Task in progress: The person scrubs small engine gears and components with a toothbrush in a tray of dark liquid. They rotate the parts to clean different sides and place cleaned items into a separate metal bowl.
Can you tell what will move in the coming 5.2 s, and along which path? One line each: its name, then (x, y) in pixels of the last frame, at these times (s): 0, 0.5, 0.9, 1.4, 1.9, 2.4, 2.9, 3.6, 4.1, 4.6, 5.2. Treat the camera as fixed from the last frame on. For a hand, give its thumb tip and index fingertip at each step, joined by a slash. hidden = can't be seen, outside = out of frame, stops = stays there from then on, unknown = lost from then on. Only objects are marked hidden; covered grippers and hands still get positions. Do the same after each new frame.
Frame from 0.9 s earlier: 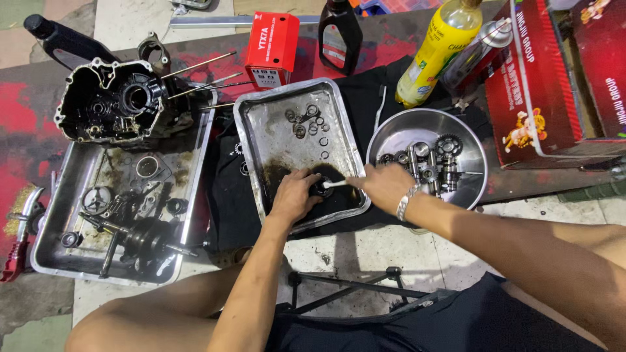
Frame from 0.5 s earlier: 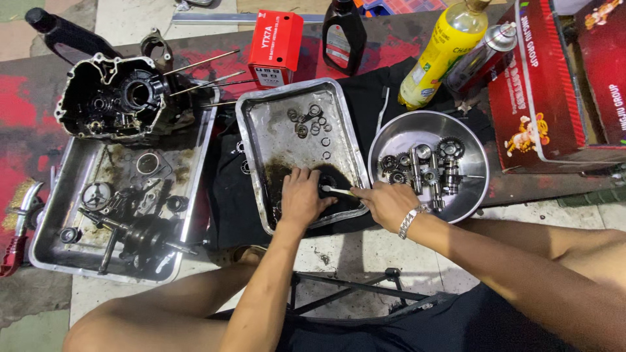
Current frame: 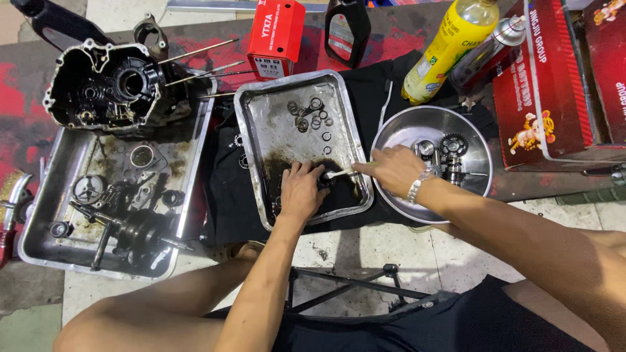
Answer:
green and white toothbrush: (350, 171) (350, 167) (349, 169) (347, 168) (347, 167) (346, 165) (346, 163) (352, 184) (359, 181) (344, 193) (333, 195)
left hand: (327, 193)/(322, 167) (327, 192)/(323, 166) (327, 191)/(323, 165) (327, 191)/(323, 166) (328, 190)/(324, 165) (328, 190)/(326, 165) (324, 193)/(329, 167) (327, 194)/(328, 166) (323, 191)/(316, 166) (316, 196)/(305, 167) (319, 193)/(304, 171)
right hand: (375, 173)/(355, 167) (379, 167)/(353, 162) (374, 168)/(355, 165) (366, 165)/(349, 165) (372, 161)/(350, 162) (368, 156)/(351, 160) (369, 155)/(350, 158) (369, 189)/(356, 181) (374, 190)/(364, 181) (358, 211)/(353, 194) (352, 213)/(341, 195)

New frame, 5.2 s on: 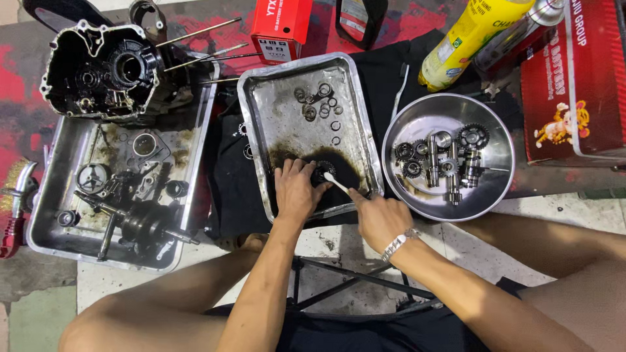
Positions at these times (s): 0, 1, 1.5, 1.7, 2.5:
green and white toothbrush: (343, 189) (342, 193) (368, 191) (366, 191) (359, 191)
small dark metal gear: (324, 172) (324, 170) (321, 175) (326, 181) (303, 173)
left hand: (329, 186)/(313, 163) (326, 186)/(312, 162) (328, 188)/(310, 165) (321, 179)/(309, 174) (287, 179)/(287, 168)
right hand: (363, 208)/(352, 189) (348, 205)/(345, 193) (373, 204)/(372, 191) (372, 205)/(370, 191) (364, 204)/(364, 189)

